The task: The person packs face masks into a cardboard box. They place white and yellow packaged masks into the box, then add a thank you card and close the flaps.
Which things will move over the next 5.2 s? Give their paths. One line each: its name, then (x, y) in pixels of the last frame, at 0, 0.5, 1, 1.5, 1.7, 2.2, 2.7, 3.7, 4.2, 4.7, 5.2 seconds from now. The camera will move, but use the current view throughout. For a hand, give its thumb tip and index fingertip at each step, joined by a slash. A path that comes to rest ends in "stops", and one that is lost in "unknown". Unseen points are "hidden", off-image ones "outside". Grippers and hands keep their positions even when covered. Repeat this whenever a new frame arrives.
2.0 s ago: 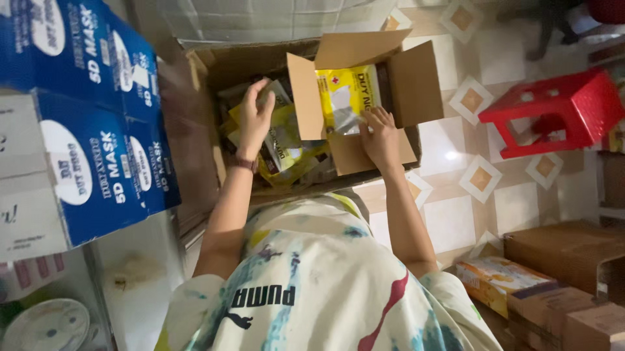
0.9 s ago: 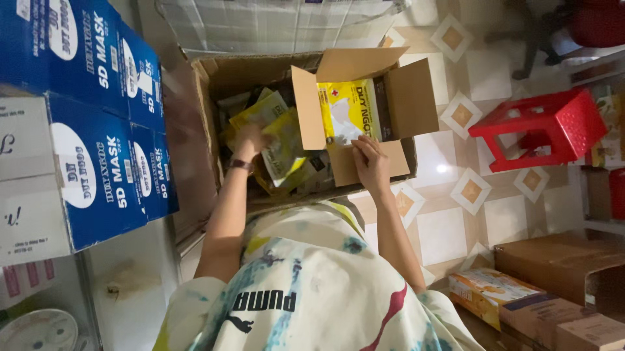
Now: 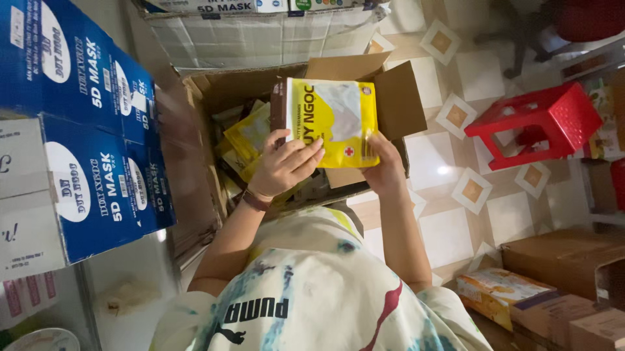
yellow and white mask packet: (327, 123) (388, 102) (350, 116) (343, 118) (343, 118) (343, 118) (343, 118) (343, 118) (343, 118) (343, 118) hidden
yellow and white mask packet: (284, 174) (284, 174) (284, 174) (284, 174) (284, 174) (276, 178) (220, 113) (359, 147) (460, 109) (429, 99) (358, 111)
left hand: (316, 159)/(321, 153) (295, 132)/(284, 108) (300, 141)/(294, 120) (281, 129)/(274, 113) (253, 121)/(246, 108) (278, 164)/(270, 151) (219, 115)/(216, 111) (315, 147)/(309, 115) (297, 129)/(300, 118) (294, 131)/(296, 123) (292, 132)/(295, 128)
right hand: (373, 135)/(358, 123) (408, 126)/(411, 121) (375, 125)/(371, 115) (362, 138)/(364, 122) (346, 148)/(346, 134) (350, 153)/(348, 142) (351, 153)/(348, 143) (378, 146)/(380, 125) (464, 143)/(472, 128) (460, 81)/(463, 71) (335, 73)/(327, 69)

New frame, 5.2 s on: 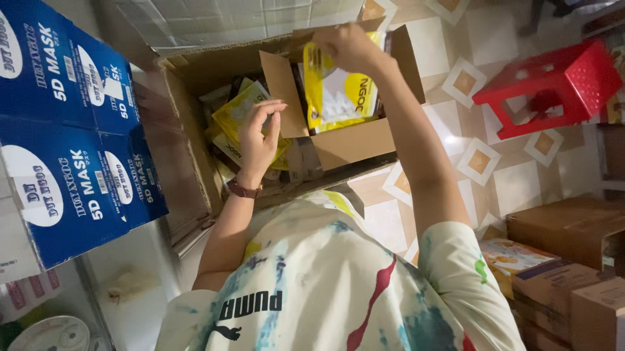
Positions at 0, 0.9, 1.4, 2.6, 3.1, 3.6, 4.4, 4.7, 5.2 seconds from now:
yellow and white mask packet: (344, 86) (321, 93) (316, 97) (316, 97) (316, 97) hidden hidden hidden hidden
yellow and white mask packet: (240, 111) (240, 111) (253, 119) (281, 84) (379, 84) (349, 90) (342, 95) (347, 95) (347, 95)
left hand: (278, 112)/(282, 107) (237, 100)/(239, 93) (248, 122)/(236, 117) (302, 125)/(305, 117) (308, 119)/(305, 100) (300, 121)/(296, 105) (298, 124)/(295, 107) (301, 122)/(287, 98) (344, 160)/(337, 113)
right hand: (325, 45)/(315, 40) (321, 113)/(319, 84) (345, 126)/(339, 119) (322, 165)/(327, 122) (424, 100)/(433, 85) (385, 68)/(381, 61) (325, 114)/(335, 84) (362, 98)/(373, 75) (398, 104)/(406, 88)

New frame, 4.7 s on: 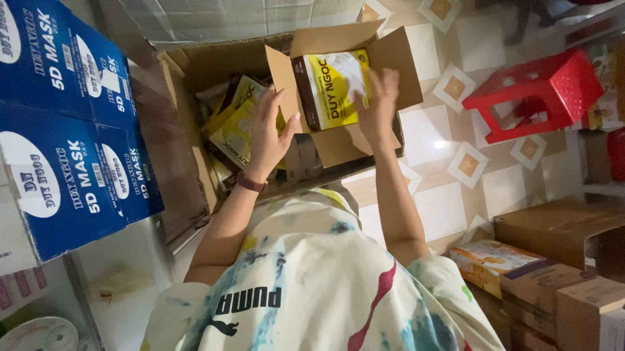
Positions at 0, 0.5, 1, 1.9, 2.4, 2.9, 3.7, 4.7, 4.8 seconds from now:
blue and white mask box with Thank you flaps: (342, 88) (335, 86) (335, 85) (340, 88) (329, 74) outside outside outside outside
left hand: (296, 116)/(282, 91) (338, 155)/(332, 107) (337, 170)/(341, 117) (315, 98)/(305, 61) (309, 108)/(291, 68) outside outside outside outside
right hand: (357, 93)/(368, 70) (393, 100)/(400, 83) (370, 100)/(370, 89) (367, 114)/(375, 106) (366, 106)/(372, 89) (362, 15)/outside outside outside outside

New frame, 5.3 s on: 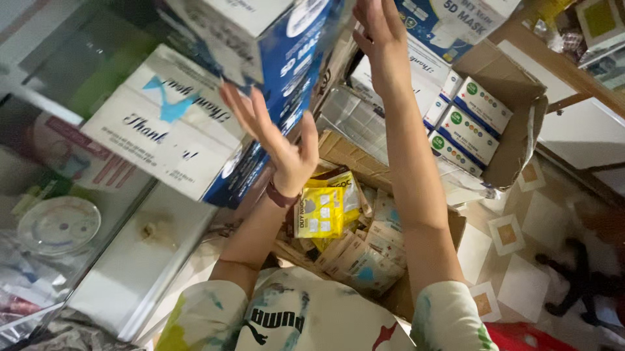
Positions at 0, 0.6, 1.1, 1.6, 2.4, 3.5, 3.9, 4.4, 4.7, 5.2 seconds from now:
blue and white mask box with Thank you flaps: (259, 39) (389, 93) (449, 220) (436, 231) (441, 235) (422, 222) (435, 221) (450, 238) stops
left hand: (307, 111)/(256, 92) (357, 156)/(311, 96) (388, 233)/(401, 199) (387, 240)/(400, 207) (400, 252)/(392, 199) (361, 178)/(354, 174) (390, 196)/(394, 192) (419, 260)/(419, 247) (384, 230)/(395, 209) (371, 240)/(387, 206)
right hand: (379, 9)/outside (478, 105)/(469, 83) (429, 278)/(449, 249) (406, 256)/(445, 244) (442, 297)/(464, 263) (416, 237)/(443, 208) (468, 227)/(466, 232) (485, 279)/(473, 267) (493, 282)/(480, 273) (487, 278)/(505, 278)

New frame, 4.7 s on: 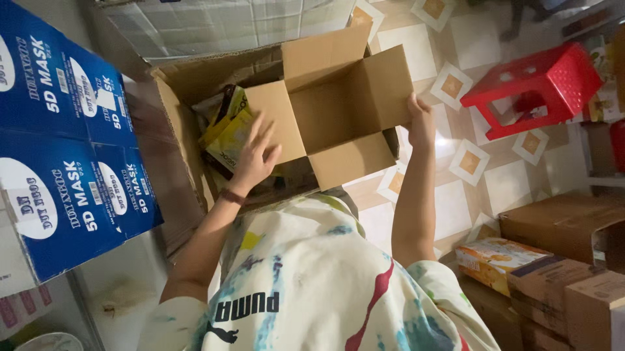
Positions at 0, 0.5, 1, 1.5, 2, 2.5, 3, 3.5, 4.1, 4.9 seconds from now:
yellow and white mask packet: hidden (238, 140) (241, 147) (242, 136) (185, 78) (305, 165) (321, 115) (314, 135) (365, 89) (310, 112)
left hand: (283, 149)/(275, 122) (295, 159)/(277, 119) (228, 133)/(217, 114) (227, 136)/(217, 132) (182, 109)/(173, 102) (285, 162)/(289, 161) (288, 143)/(298, 134) (289, 150)/(293, 140) (273, 130)/(267, 113) (269, 131)/(268, 113)
right hand: (413, 96)/(401, 97) (408, 96)/(422, 82) (343, 123)/(341, 116) (347, 139)/(344, 134) (336, 141)/(330, 135) (352, 132)/(332, 113) (360, 138)/(361, 123) (365, 141)/(361, 127) (391, 91)/(396, 88) (350, 109)/(353, 90)

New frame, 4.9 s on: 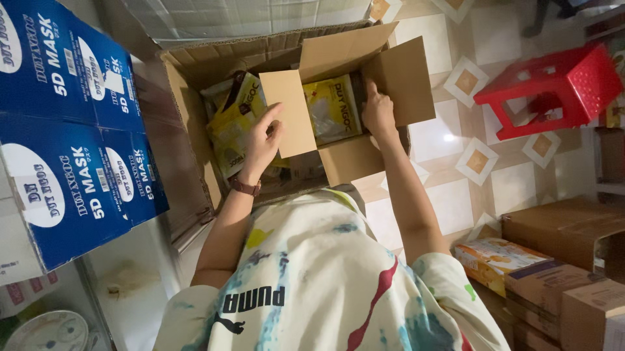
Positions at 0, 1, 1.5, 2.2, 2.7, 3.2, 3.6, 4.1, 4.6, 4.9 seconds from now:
yellow and white mask packet: (232, 138) (254, 140) (259, 143) (235, 100) (341, 128) (384, 90) (345, 102) (340, 108) stops
left hand: (283, 124)/(282, 105) (255, 135)/(228, 112) (231, 127)/(225, 119) (199, 108)/(179, 76) (320, 123)/(332, 97) (293, 129)/(286, 102) (293, 130)/(285, 101) (292, 131)/(285, 101) (292, 131)/(283, 99) (281, 114)/(263, 83)
right hand: (363, 105)/(368, 86) (351, 128)/(349, 122) (352, 129)/(351, 122) (363, 124)/(360, 112) (371, 114)/(378, 97) (412, 88)/(422, 78) (371, 91)/(377, 82) (374, 95)/(374, 80) (395, 112)/(411, 92) (395, 113)/(409, 90)

